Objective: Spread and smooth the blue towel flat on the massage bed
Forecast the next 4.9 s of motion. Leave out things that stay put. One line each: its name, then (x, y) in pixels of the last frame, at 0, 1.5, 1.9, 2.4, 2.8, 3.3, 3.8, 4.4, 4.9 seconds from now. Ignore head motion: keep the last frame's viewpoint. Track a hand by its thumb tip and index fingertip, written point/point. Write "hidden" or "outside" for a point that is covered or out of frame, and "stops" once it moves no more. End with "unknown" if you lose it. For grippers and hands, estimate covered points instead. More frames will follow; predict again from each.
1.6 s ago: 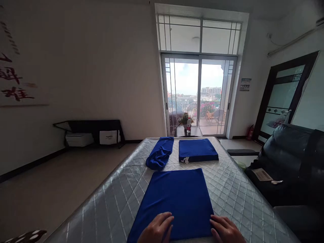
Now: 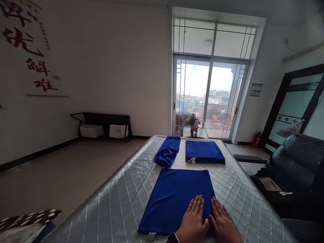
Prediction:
left hand: (209, 220)/(205, 201) (171, 209)/(167, 194) (161, 210)/(159, 195) (159, 210)/(156, 195) (157, 209)/(154, 196) (155, 208)/(154, 195) (156, 207)/(154, 195) (205, 198)/(202, 185) (182, 189)/(177, 179)

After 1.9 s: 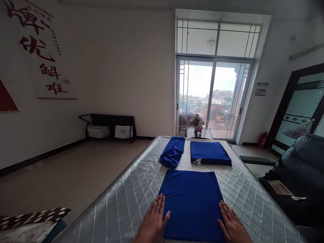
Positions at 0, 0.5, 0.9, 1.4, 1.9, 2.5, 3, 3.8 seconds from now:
left hand: (168, 213)/(166, 197) (166, 212)/(162, 197) (164, 211)/(161, 197) (163, 210)/(161, 197) (164, 209)/(161, 197) (213, 201)/(210, 188) (189, 191)/(184, 181) (172, 189)/(167, 180)
right hand: (217, 221)/(219, 205) (214, 199)/(216, 188) (212, 190)/(215, 181) stops

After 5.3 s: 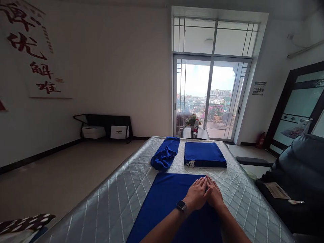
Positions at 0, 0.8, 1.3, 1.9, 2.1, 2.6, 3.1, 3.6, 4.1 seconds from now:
left hand: (211, 191)/(208, 181) (189, 184)/(184, 175) (171, 181)/(166, 174) (163, 181)/(159, 174) (163, 181)/(159, 174) (163, 181)/(159, 174) (162, 182)/(158, 174) (158, 178)/(157, 172) (202, 192)/(202, 184)

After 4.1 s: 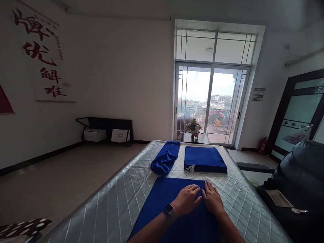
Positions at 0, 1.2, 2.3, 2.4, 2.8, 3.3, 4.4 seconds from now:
left hand: (202, 198)/(202, 190) (188, 188)/(184, 180) (168, 186)/(166, 179) (166, 186)/(164, 179) (165, 186)/(163, 178) stops

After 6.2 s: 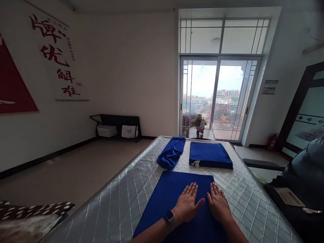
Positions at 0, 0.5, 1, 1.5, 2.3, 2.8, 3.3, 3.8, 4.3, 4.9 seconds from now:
left hand: (201, 200)/(199, 186) (182, 195)/(179, 183) (178, 193)/(176, 181) (176, 191)/(173, 180) (170, 185)/(165, 177) (169, 186)/(165, 177) (171, 186)/(166, 176) (217, 184)/(216, 178) (215, 185)/(215, 178) (214, 185)/(214, 179)
right hand: (209, 196)/(211, 185) (208, 195)/(211, 185) (208, 194)/(211, 185) (209, 195)/(211, 185) (208, 187)/(210, 179) (208, 186)/(210, 177) (209, 186)/(211, 178) (209, 190)/(209, 179) stops

